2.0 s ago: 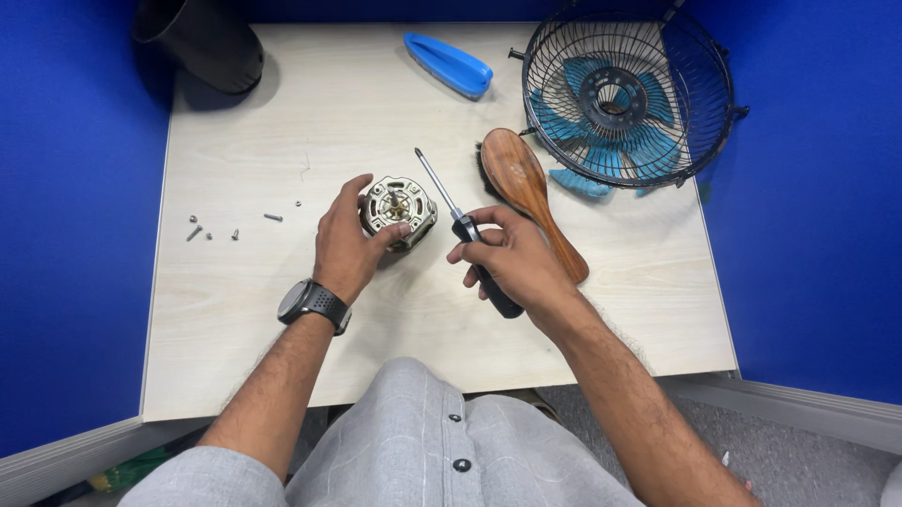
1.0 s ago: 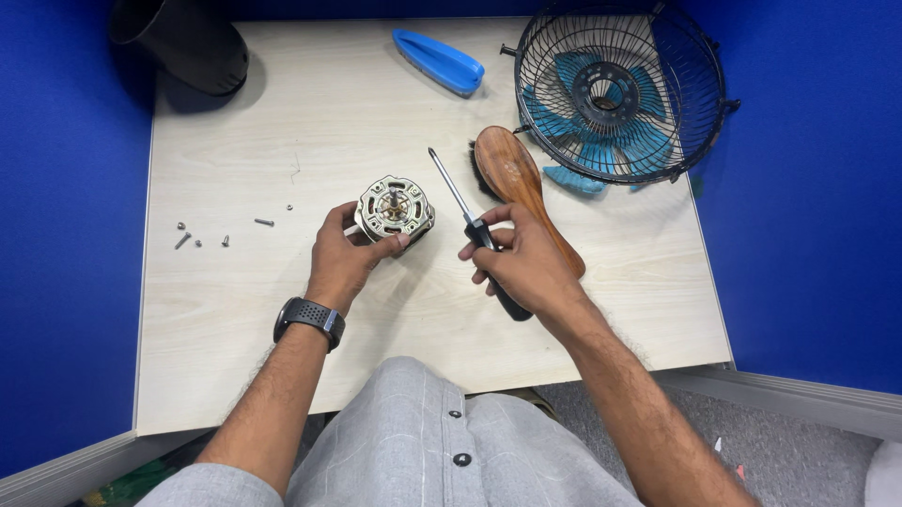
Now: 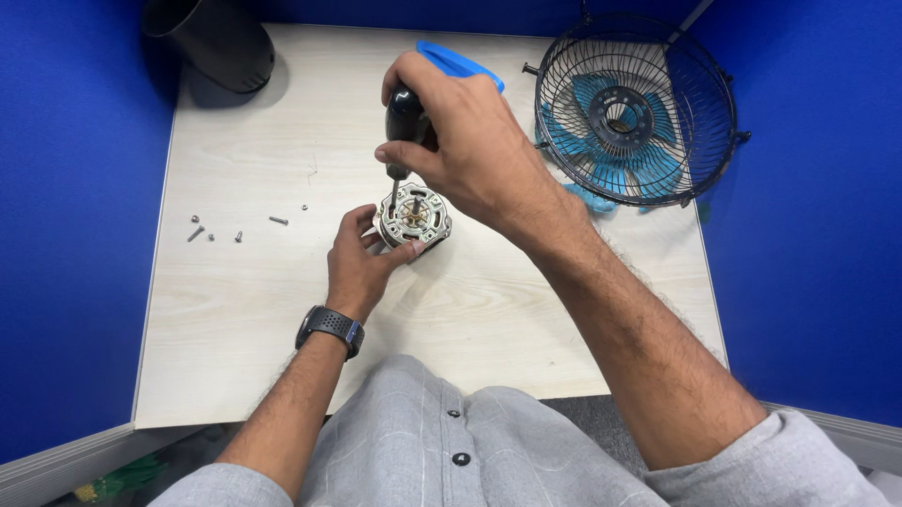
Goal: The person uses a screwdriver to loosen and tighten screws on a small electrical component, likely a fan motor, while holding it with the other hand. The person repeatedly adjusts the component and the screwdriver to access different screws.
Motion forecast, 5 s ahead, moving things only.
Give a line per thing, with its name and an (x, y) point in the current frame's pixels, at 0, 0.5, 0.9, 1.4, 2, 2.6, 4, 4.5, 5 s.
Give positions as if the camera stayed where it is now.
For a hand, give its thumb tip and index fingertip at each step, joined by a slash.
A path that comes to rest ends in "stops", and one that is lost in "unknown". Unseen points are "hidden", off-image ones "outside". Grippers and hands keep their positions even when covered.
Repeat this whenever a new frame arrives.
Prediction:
black-handled screwdriver: (400, 145) (388, 151) (387, 156) (390, 157) (381, 165) (360, 174) (380, 170) (358, 166) (345, 181)
left hand: (421, 247)/(371, 211) (423, 247)/(374, 212) (423, 246)/(374, 211) (422, 246)/(377, 210) (421, 246)/(380, 210) (420, 248)/(381, 214) (427, 238)/(401, 213) (427, 247)/(390, 217) (425, 245)/(387, 215)
right hand: (375, 152)/(397, 103) (372, 157)/(383, 111) (373, 170)/(381, 128) (376, 168)/(385, 130) (383, 181)/(374, 156) (357, 165)/(317, 142) (375, 160)/(343, 123) (346, 159)/(308, 122) (334, 187)/(305, 157)

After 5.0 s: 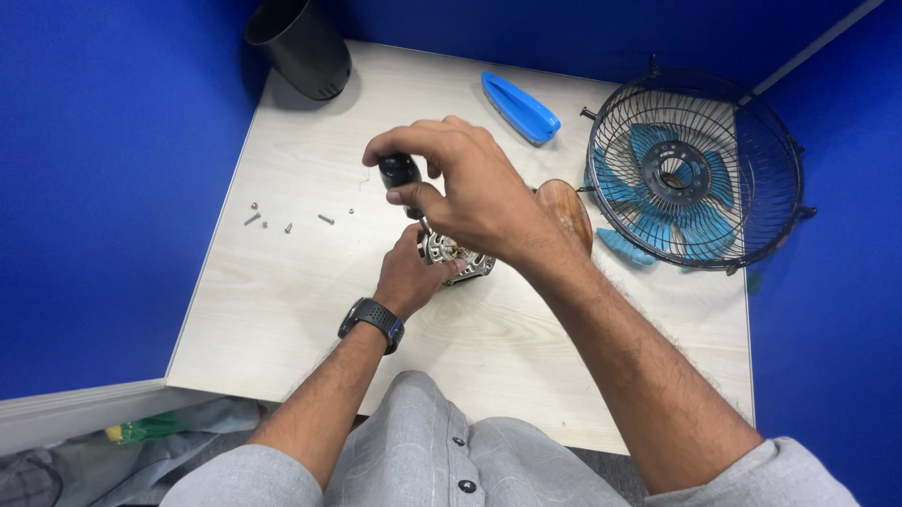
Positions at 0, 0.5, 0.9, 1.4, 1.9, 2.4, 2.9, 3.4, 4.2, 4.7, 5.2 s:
round metal fan motor: (455, 255) (463, 257) (464, 257) (459, 262) (463, 262) (450, 263) (459, 269) (473, 264) stops
black-handled screwdriver: (409, 194) (416, 192) (427, 181) (418, 194) (426, 196) (423, 188) (453, 204) (438, 203) (436, 209) stops
left hand: (463, 266)/(432, 231) (467, 272)/(440, 237) (472, 270)/(440, 245) (469, 272)/(442, 241) (472, 274)/(444, 245) (481, 271)/(450, 241) (478, 276)/(451, 249) (477, 283)/(446, 238) (483, 283)/(452, 253) stops
right hand: (398, 199)/(378, 168) (401, 186)/(383, 158) (398, 164)/(416, 137) (420, 202)/(384, 164) (418, 188)/(393, 155) (421, 186)/(401, 153) (411, 200)/(449, 192) (399, 175)/(434, 206) (420, 173)/(411, 197) (419, 160)/(425, 197) (411, 172)/(402, 201)

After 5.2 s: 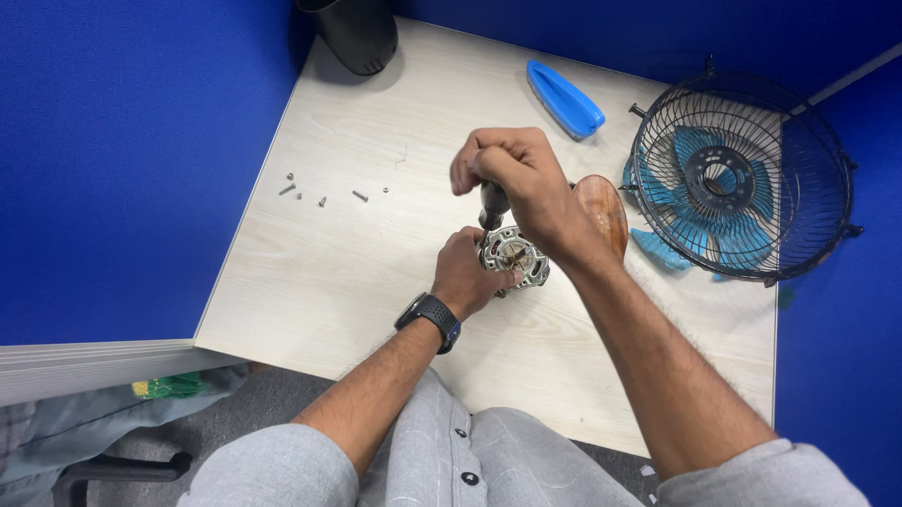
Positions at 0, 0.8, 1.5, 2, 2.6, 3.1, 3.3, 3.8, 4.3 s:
black-handled screwdriver: (493, 204) (481, 227) (492, 205) (484, 250) (510, 258) (509, 256) (513, 249) (510, 250) (513, 262)
left hand: (522, 280)/(486, 243) (523, 282)/(499, 248) (512, 273)/(477, 260) (497, 281)/(475, 256) (486, 276)/(485, 271) (484, 271)/(483, 275) (488, 274)/(488, 281) (488, 275)/(489, 285) (501, 236)/(500, 235)
right hand: (481, 161)/(465, 189) (464, 176)/(464, 215) (475, 152)/(476, 199) (460, 206)/(471, 250) (486, 219)/(502, 261) (485, 221)/(499, 263) (491, 217)/(503, 258) (483, 215)/(500, 258) (488, 234)/(503, 274)

